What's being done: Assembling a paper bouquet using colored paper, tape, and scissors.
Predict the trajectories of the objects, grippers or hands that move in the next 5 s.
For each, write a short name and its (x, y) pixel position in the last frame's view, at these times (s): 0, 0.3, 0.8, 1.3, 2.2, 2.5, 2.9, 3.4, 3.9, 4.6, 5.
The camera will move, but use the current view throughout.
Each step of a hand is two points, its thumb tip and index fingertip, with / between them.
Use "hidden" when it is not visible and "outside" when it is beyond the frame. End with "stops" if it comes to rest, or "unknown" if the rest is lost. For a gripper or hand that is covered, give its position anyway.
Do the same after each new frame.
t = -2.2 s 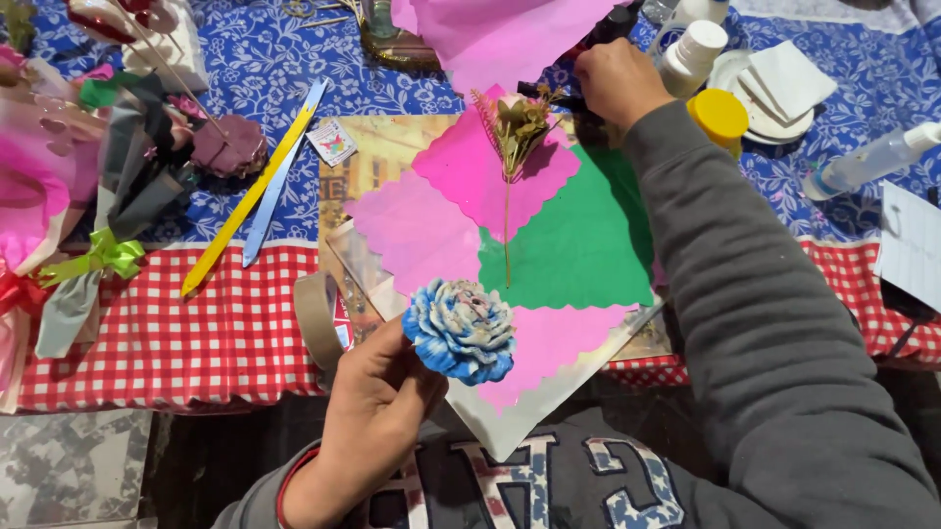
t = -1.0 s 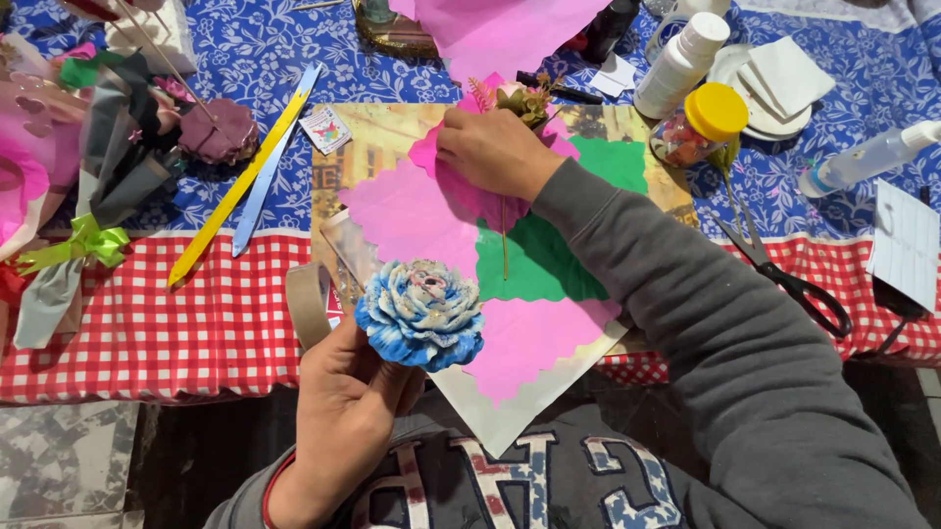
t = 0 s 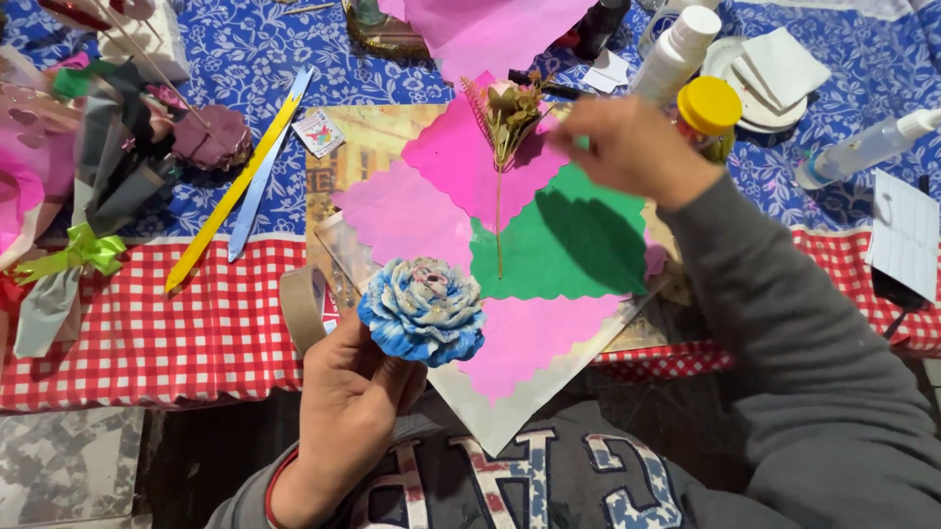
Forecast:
blue and white flower on a wooden stick: (422, 310) (428, 310) (426, 310) (424, 313) (423, 314) (421, 313) (419, 315) (420, 315) (433, 312) (470, 270) (526, 114)
artificial foliage sprig: (507, 121) (507, 121) (507, 121) (507, 121) (507, 121) (507, 121) (507, 121) (507, 121) (507, 121) (507, 121) (616, 105)
left hand: (415, 341)/(423, 324) (421, 339)/(428, 324) (420, 342)/(427, 328) (415, 342)/(423, 327) (416, 345)/(425, 323) (415, 346)/(424, 327) (412, 345)/(422, 328) (413, 346)/(423, 325) (424, 343)/(435, 324) (452, 296)/(469, 283) (519, 155)/(530, 150)
right hand: (563, 135)/(563, 127) (564, 201)/(561, 191) (567, 196)/(572, 194) (585, 80)/(593, 80) (513, 65)/(517, 58) (446, 156)/(452, 150) (443, 154)/(454, 151) (440, 152)/(448, 148) (584, 44)/(587, 43) (573, 53)/(571, 45) (567, 78)/(563, 72)

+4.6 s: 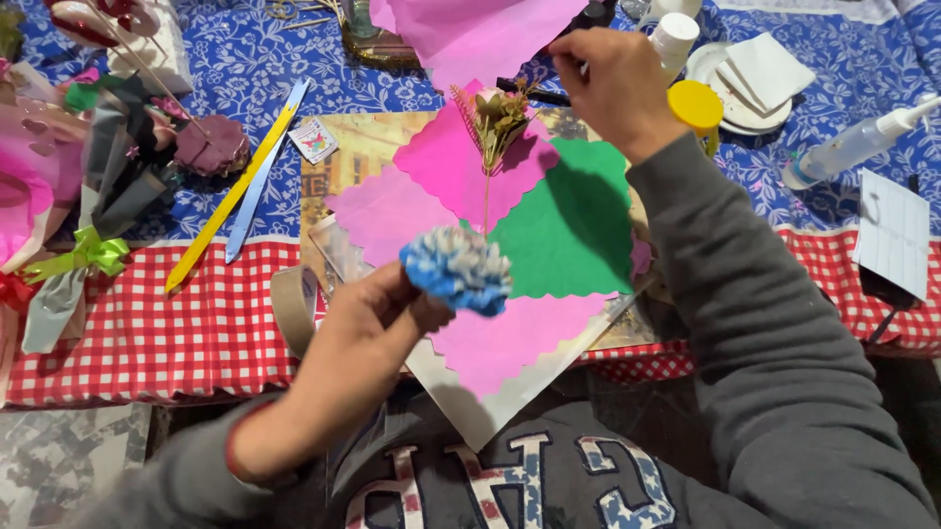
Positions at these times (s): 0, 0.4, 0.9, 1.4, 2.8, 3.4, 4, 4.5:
blue and white flower on a wooden stick: (457, 270) (515, 121) (508, 114) (499, 119) (497, 131) (482, 132) stops
artificial foliage sprig: (497, 123) (552, 106) (550, 93) (548, 98) (538, 122) stops
left hand: (441, 295)/(457, 282) (509, 160)/(520, 155) (507, 148)/(512, 141) (495, 152)/(502, 146) (501, 174)/(495, 183) (495, 177)/(486, 191) (492, 178)/(481, 196) (499, 188)/(485, 202)
right hand: (558, 61)/(556, 53) (553, 84)/(550, 79) (548, 105)/(542, 101) (546, 111)/(539, 109) (494, 223)/(506, 243) (489, 228)/(512, 247) (487, 233)/(517, 254) (489, 246)/(510, 260)

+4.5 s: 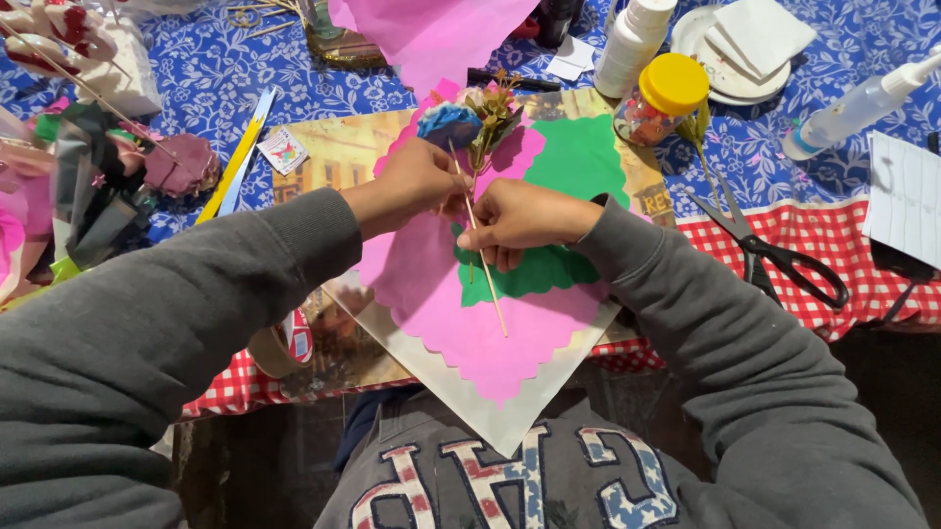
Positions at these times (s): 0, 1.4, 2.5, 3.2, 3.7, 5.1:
blue and white flower on a wooden stick: (447, 125) (444, 131) (450, 124) (452, 131) (433, 126) (405, 117)
left hand: (473, 180)/(461, 195) (472, 189)/(464, 199) (472, 185)/(455, 199) (295, 277)/(302, 265) (254, 402)/(261, 390) (294, 380)/(284, 374)
right hand: (462, 241)/(486, 253) (458, 249)/(486, 263) (463, 240)/(495, 253) (468, 245)/(500, 228) (437, 238)/(448, 217) outside/(433, 42)

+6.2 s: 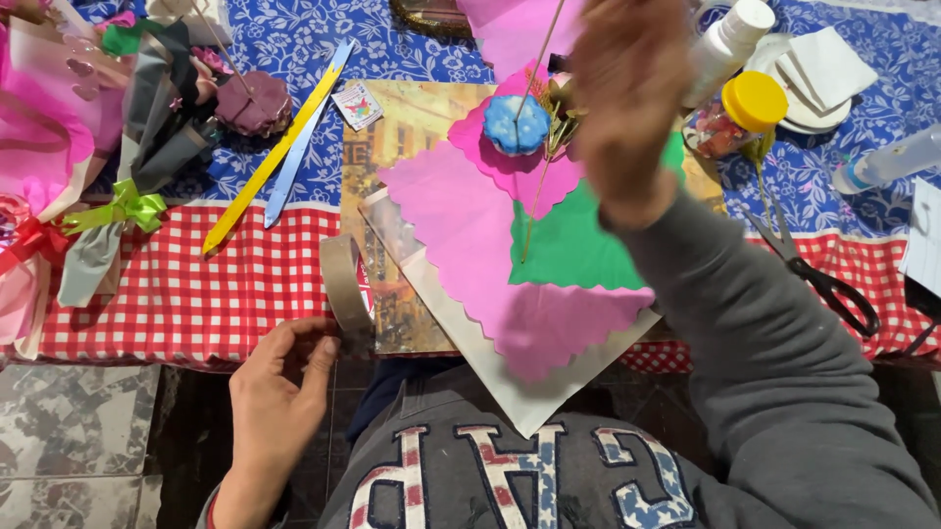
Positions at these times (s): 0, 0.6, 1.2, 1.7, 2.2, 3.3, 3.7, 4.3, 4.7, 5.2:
roll of clear tape: (347, 285) (343, 307) (368, 320) (382, 241) (353, 198) (367, 238) stops
black-handled scissors: (806, 272) (806, 272) (806, 272) (806, 272) (806, 272) (798, 262) (800, 273) (583, 407) (443, 386) (466, 388)
small piece of clear tape: hidden hidden hidden hidden hidden hidden hidden hidden (357, 383) (337, 407)
left hand: (330, 340)/(322, 324) (368, 361)/(318, 298) (384, 418)/(364, 354) (351, 371)/(362, 363) (373, 403)/(385, 399) (365, 400)/(371, 406) (367, 400)/(370, 406) (351, 403)/(356, 412) (348, 401)/(350, 408) (338, 426)/(329, 441)
right hand: (581, 55)/(568, 50) (366, 382)/(350, 344) (387, 403)/(362, 380) (394, 302)/(371, 281) (362, 262)/(344, 241) (802, 295)/(822, 278) (821, 316)/(834, 301) (616, 446)/(640, 421) (439, 404)/(507, 396) (490, 412)/(528, 392)

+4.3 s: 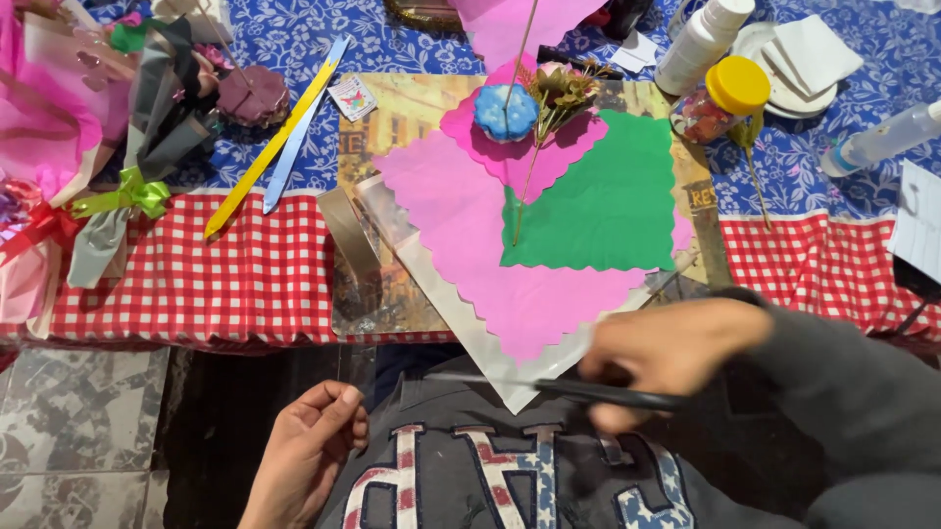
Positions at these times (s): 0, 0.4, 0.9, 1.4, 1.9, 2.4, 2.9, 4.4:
blue and white flower on a wooden stick: (506, 112) (506, 112) (506, 112) (506, 112) (506, 112) (506, 112) (518, 125) (545, 106)
black-handled scissors: (566, 389) (427, 365) (448, 368) (810, 268) stops
small piece of clear tape: hidden (355, 376) (336, 400) (443, 333) (593, 239) (574, 250) hidden hidden
left hand: (349, 395)/(354, 405) (346, 393)/(349, 401) (336, 418)/(328, 433) (467, 264)/(440, 279) (595, 240)/(562, 263) (549, 185)/(525, 159) (532, 91)/(534, 75) (527, 195)/(529, 178)
right hand: (604, 430)/(631, 409) (430, 390)/(498, 384) (479, 399)/(520, 381) (827, 310)/(845, 293) (625, 285)/(605, 230) (584, 261)/(596, 249) (642, 245)/(679, 200) (540, 121)/(557, 28)

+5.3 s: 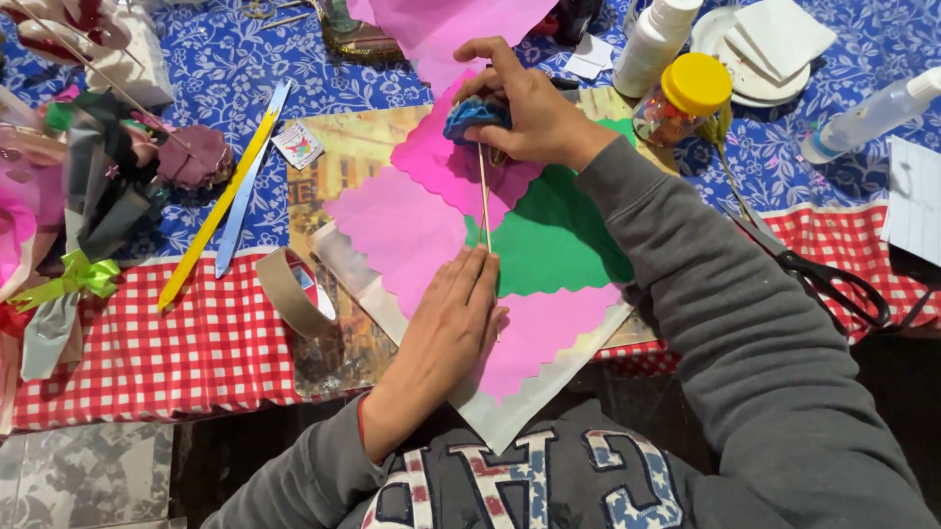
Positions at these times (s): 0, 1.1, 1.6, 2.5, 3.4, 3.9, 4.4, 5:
left hand: (504, 312)/(490, 256) (498, 307)/(491, 249) (501, 305)/(491, 250) (502, 308)/(492, 251) (526, 291)/(470, 210) (527, 291)/(469, 210) (525, 283)/(466, 210) (525, 282)/(467, 211)
right hand: (471, 139)/(461, 55) (490, 139)/(495, 119) (496, 218)/(495, 222) (475, 218)/(509, 222) (486, 213)/(522, 198) (533, 242)/(501, 210) (528, 256)/(497, 215) (523, 261)/(498, 216)

